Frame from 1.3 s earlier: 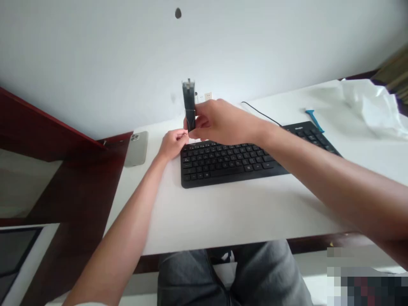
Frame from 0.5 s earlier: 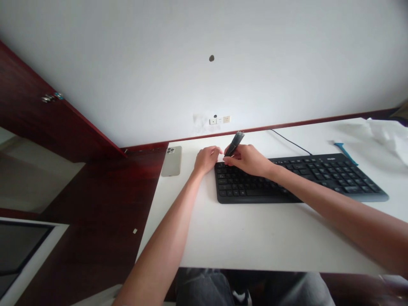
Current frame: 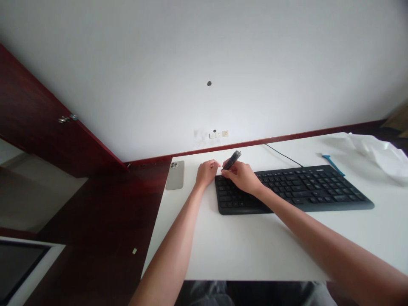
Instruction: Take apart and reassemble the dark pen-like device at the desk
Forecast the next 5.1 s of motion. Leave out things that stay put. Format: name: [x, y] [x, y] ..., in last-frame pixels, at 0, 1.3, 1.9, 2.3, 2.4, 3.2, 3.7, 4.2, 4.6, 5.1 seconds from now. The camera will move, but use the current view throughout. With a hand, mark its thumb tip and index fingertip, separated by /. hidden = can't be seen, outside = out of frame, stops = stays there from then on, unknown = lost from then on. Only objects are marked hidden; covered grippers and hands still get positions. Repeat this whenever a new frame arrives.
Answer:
dark pen-like device: [231, 161] [230, 161] [229, 165] [231, 165] [230, 163] [223, 165] [223, 166] [224, 165] [238, 157] [243, 158]
left hand: [217, 164]/[221, 169] [215, 165]/[219, 167] [217, 174]/[221, 175] [219, 176]/[221, 176] [221, 178]/[221, 176] [224, 180]/[220, 179] [224, 179]/[221, 179] [224, 179]/[222, 178] [224, 180]/[222, 179] [216, 172]/[214, 172]
right hand: [224, 171]/[223, 169] [220, 171]/[223, 171] [221, 175]/[223, 179] [222, 175]/[228, 180] [221, 174]/[228, 180] [223, 176]/[223, 181] [223, 176]/[222, 180] [223, 176]/[222, 180] [226, 168]/[232, 176] [226, 167]/[235, 177]

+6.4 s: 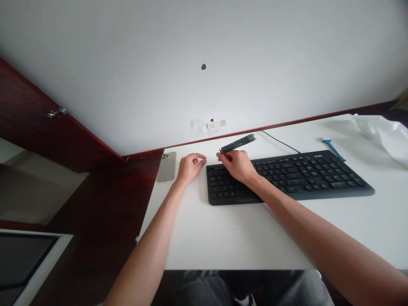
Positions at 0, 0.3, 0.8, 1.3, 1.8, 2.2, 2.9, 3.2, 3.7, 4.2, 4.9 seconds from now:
dark pen-like device: [237, 144] [237, 144] [233, 145] [233, 142] [222, 149] [224, 149] [229, 146] [232, 148] [229, 148] [238, 142] [226, 150]
small black keycap: hidden hidden hidden hidden hidden hidden [214, 157] [210, 162] [204, 160] [204, 161] hidden
left hand: [206, 160]/[206, 160] [217, 167]/[215, 168] [217, 167]/[215, 161] [212, 156]/[211, 158] [213, 157]/[215, 155] [212, 156]/[213, 151] [214, 159]/[211, 153] [212, 158]/[210, 154] [206, 155]/[206, 163] [203, 159]/[203, 161] [216, 169]/[215, 169]
right hand: [218, 154]/[224, 165] [219, 156]/[223, 165] [216, 158]/[227, 167] [219, 154]/[223, 163] [213, 163]/[212, 167] [215, 166]/[214, 164] [217, 153]/[217, 154] [216, 156]/[215, 160] [216, 157]/[218, 163] [222, 148]/[223, 153] [215, 158]/[220, 164]

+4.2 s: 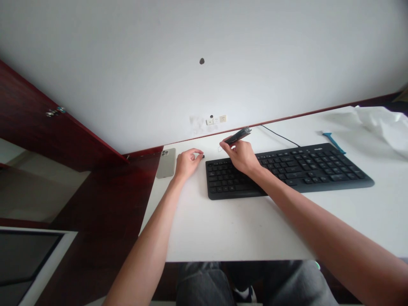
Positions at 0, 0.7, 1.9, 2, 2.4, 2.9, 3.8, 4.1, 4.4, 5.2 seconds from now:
dark pen-like device: [237, 137] [225, 145] stops
left hand: [203, 155]/[202, 156] [215, 164]/[214, 164] stops
right hand: [221, 143]/[222, 148] [214, 153]/[219, 160] [220, 154]/[224, 163] stops

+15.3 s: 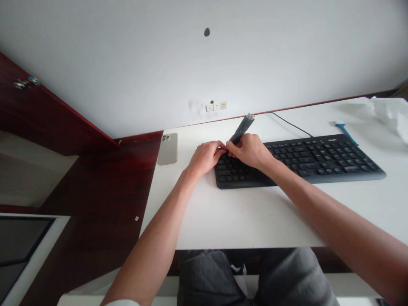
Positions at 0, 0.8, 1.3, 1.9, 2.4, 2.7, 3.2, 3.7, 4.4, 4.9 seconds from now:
dark pen-like device: [241, 130] [245, 137] [248, 131] [251, 137] [252, 135] [261, 132] [256, 135] [248, 137] [239, 134] [242, 129]
right hand: [227, 144]/[234, 156] [229, 143]/[234, 153] [230, 141]/[228, 150] [231, 141]/[232, 152] [233, 141]/[236, 152] [239, 136]/[242, 146] [236, 133]/[234, 143] [232, 139]/[238, 147] [226, 140]/[235, 149] [229, 139]/[233, 153]

